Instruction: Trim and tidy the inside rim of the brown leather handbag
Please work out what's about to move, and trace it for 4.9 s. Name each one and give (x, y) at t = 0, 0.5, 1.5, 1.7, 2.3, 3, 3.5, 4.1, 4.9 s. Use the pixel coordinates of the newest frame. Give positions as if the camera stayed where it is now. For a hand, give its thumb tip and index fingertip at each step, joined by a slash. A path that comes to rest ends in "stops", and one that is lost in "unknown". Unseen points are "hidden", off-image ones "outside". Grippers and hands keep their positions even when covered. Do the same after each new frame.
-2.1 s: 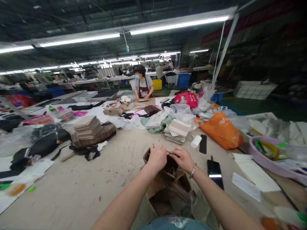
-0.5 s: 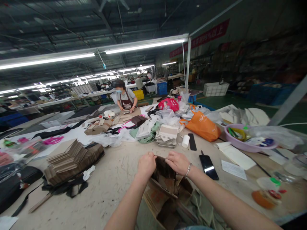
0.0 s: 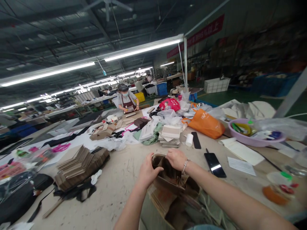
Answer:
brown leather handbag: (170, 179) (168, 186) (170, 190) (170, 189) (169, 189) (171, 196) (172, 197) (171, 197) (171, 194)
left hand: (160, 168)/(154, 155) (152, 173)/(154, 155) (159, 162)/(157, 163) (158, 161)/(157, 162) (156, 166)/(156, 162) (155, 173)/(156, 163) (157, 168)/(158, 165) (157, 166)/(159, 166) (152, 171)/(154, 167)
right hand: (166, 157)/(169, 160) (169, 165)/(171, 168) (167, 167)/(172, 171) (166, 168)/(171, 171) (160, 163)/(166, 167) (163, 170)/(166, 171) (163, 168)/(167, 170) (159, 171)/(163, 168) (159, 164)/(164, 167)

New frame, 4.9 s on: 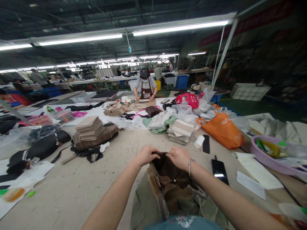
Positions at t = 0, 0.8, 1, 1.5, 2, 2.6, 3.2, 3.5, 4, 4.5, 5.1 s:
brown leather handbag: (173, 184) (173, 186) (172, 185) (173, 185) (173, 186) (172, 186) (173, 186) (173, 186) (169, 169) (170, 177) (174, 185)
left hand: (159, 158)/(161, 155) (157, 158)/(159, 150) (155, 156)/(156, 152) (156, 153)/(157, 153) (155, 151)/(156, 153) (156, 153)/(156, 153) (156, 152)/(158, 154) (156, 153)/(159, 155) (156, 153)/(158, 155) (156, 153)/(159, 155) (158, 153)/(159, 154)
right hand: (167, 154)/(171, 158) (162, 154)/(165, 155) (163, 152)/(165, 155) (162, 151)/(164, 154) (161, 152)/(163, 155) (161, 152)/(163, 155) (162, 152)/(164, 155) (162, 152)/(164, 156) (163, 154)/(161, 154) stops

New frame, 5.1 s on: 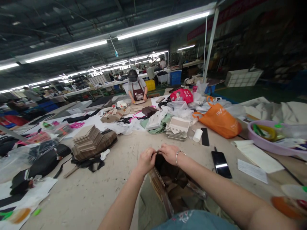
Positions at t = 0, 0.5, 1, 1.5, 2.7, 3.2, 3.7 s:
brown leather handbag: (174, 184) (173, 185) (173, 183) (173, 182) (171, 179) (156, 155) (171, 177)
right hand: (160, 152)/(159, 154) (158, 157)/(156, 153) (157, 152)/(159, 154) (157, 150)/(159, 152) (154, 146)/(157, 151) unknown

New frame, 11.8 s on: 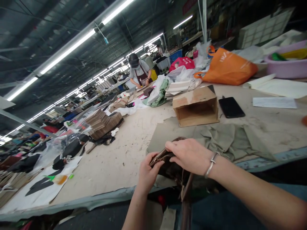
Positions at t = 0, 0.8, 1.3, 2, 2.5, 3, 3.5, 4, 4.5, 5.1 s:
left hand: (161, 161)/(160, 154) (160, 164)/(161, 161) (159, 164)/(161, 164) (161, 163)/(168, 163) (163, 157)/(164, 161) (161, 158)/(162, 163) (162, 160)/(162, 163) (159, 159)/(164, 158) (160, 166)/(164, 161) (160, 165)/(165, 158)
right hand: (172, 158)/(171, 152) (174, 155)/(170, 158) (175, 156)/(172, 159) (178, 157)/(174, 157) (177, 158)/(173, 161) (177, 160)/(167, 159) (173, 163)/(169, 161) (173, 160)/(172, 162) (174, 157)/(168, 156) (174, 159)/(170, 161)

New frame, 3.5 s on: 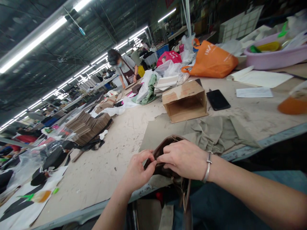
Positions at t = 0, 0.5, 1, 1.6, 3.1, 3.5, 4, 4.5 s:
left hand: (154, 163)/(155, 166) (151, 162)/(156, 161) (153, 170)/(157, 164) (154, 169)/(157, 161) (157, 168)/(161, 160) (156, 166)/(159, 160) stops
right hand: (166, 165)/(162, 163) (166, 162)/(165, 163) (167, 159)/(160, 158) (167, 161)/(163, 164) (168, 156)/(163, 159) (168, 156)/(164, 160) (167, 158)/(163, 160) (168, 162)/(161, 164)

